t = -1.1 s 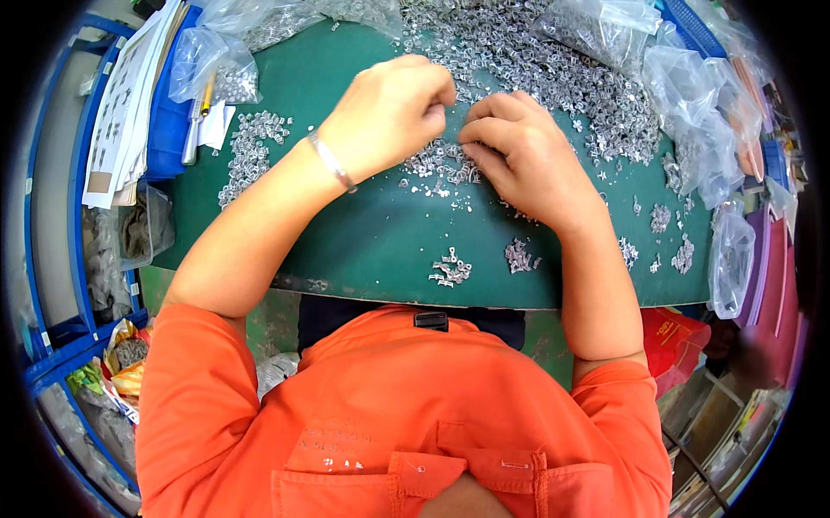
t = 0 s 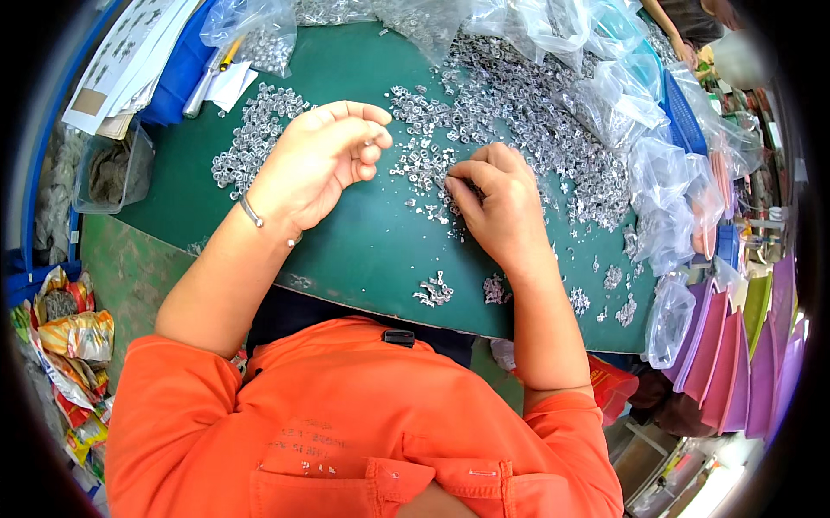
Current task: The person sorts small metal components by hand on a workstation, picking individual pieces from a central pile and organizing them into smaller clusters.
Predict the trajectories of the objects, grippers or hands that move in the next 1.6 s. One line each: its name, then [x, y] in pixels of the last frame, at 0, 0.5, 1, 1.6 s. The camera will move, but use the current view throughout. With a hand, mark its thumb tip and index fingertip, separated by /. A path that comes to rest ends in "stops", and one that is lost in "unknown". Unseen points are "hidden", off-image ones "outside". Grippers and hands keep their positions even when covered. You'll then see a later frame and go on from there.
small silver metal piece: [449, 185] [470, 164] hidden hidden
left hand: [376, 123]/[386, 120] [403, 167]/[403, 162] [399, 162]/[402, 157] [405, 172]/[411, 162]
right hand: [454, 184]/[458, 176] [474, 161]/[467, 157] [432, 140]/[434, 141] [503, 200]/[500, 191]

